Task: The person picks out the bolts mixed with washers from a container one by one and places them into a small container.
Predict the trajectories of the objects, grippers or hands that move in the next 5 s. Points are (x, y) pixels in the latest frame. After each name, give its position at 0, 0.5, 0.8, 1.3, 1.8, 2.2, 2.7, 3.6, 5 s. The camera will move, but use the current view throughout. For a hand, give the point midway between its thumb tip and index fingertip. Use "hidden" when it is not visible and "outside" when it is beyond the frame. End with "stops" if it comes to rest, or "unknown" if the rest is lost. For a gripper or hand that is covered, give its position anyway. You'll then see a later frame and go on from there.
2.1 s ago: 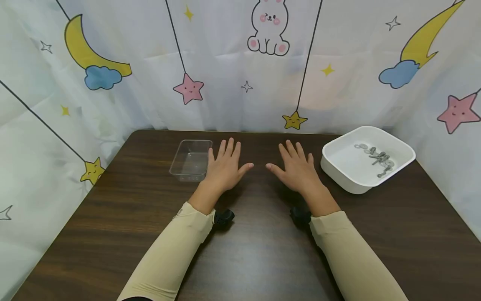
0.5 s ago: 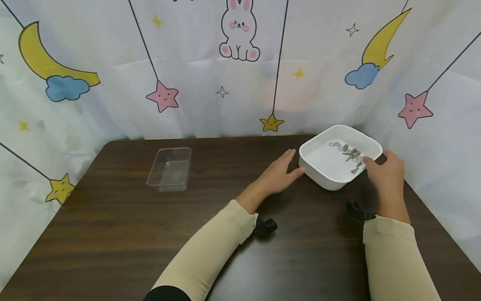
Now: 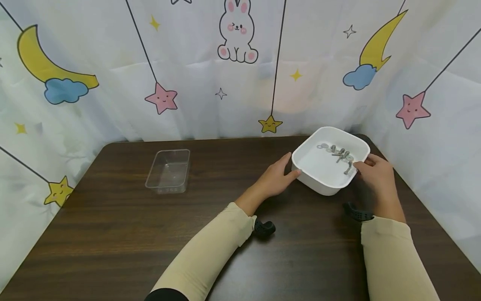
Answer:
white plastic tub: (330, 160) (303, 163) (291, 165) (273, 166) (255, 167) (245, 167) (239, 166) stops
short steel bolt: (333, 148) (299, 148) (284, 149) (265, 150) (247, 151) (237, 151) (232, 150) stops
steel bolt: (347, 171) (320, 167) (306, 167) (288, 166) (271, 166) (259, 165) (254, 164) stops
left hand: (298, 161) (282, 163) (272, 168) (252, 174) (234, 179) (222, 179) (216, 177) (217, 183) (217, 183)
right hand: (361, 156) (332, 155) (318, 155) (299, 155) (280, 155) (269, 154) (263, 152) (261, 151) (227, 135)

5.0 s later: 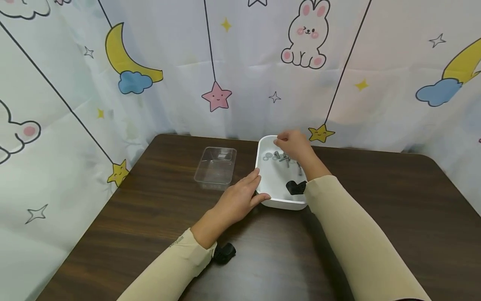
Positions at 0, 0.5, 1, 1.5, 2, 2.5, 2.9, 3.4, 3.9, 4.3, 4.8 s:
short steel bolt: (277, 155) (277, 155) (277, 155) (275, 154) (269, 147) (273, 151) (275, 159) (267, 163) (265, 164) (265, 162) (262, 159)
right hand: (278, 140) (276, 150) (276, 154) (276, 158) (271, 147) (274, 152) (277, 158) (269, 162) (266, 164) (267, 161) (261, 159)

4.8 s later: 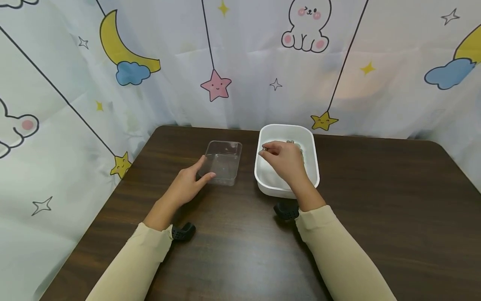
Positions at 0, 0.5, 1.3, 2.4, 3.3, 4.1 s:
short steel bolt: (262, 150) (226, 165) (216, 174) (219, 162) stops
left hand: (211, 164) (212, 168) (212, 171) (211, 170) (211, 167) (268, 171)
right hand: (262, 149) (226, 165) (215, 175) (215, 175) (291, 151) (291, 157)

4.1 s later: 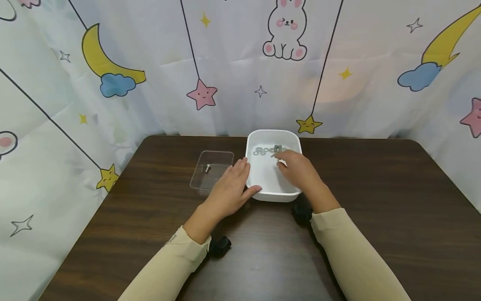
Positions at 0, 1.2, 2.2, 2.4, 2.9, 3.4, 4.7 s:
steel bolt: hidden hidden (285, 174) (284, 173) (284, 174) (283, 168) (265, 170)
right hand: (278, 160) (294, 174) (285, 177) (285, 178) (283, 178) (280, 170) (265, 174)

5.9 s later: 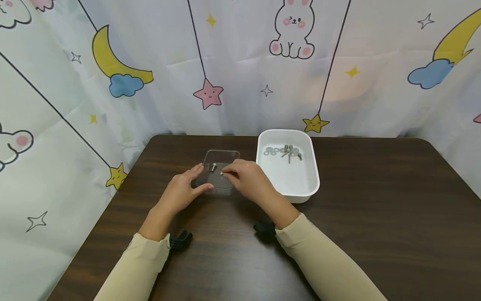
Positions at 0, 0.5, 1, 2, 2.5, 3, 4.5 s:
steel bolt: (223, 174) (216, 180) (217, 176) (220, 168) stops
left hand: (208, 177) (207, 177) (208, 177) (208, 176) (208, 177) (208, 176) (267, 181)
right hand: (224, 175) (215, 182) (213, 184) (213, 187) (220, 182) (262, 169) (288, 158)

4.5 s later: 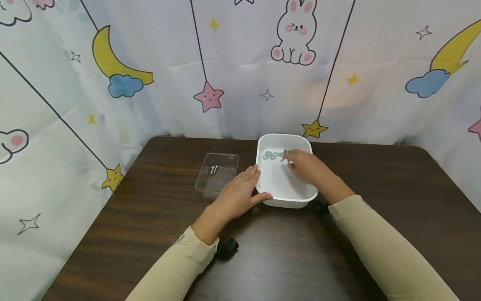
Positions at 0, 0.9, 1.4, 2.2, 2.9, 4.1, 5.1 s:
steel bolt: (288, 162) (288, 162) (288, 162) (286, 164) (284, 161) (269, 174) (266, 172)
right hand: (287, 163) (290, 166) (291, 165) (290, 166) (288, 163) (268, 178) (265, 175)

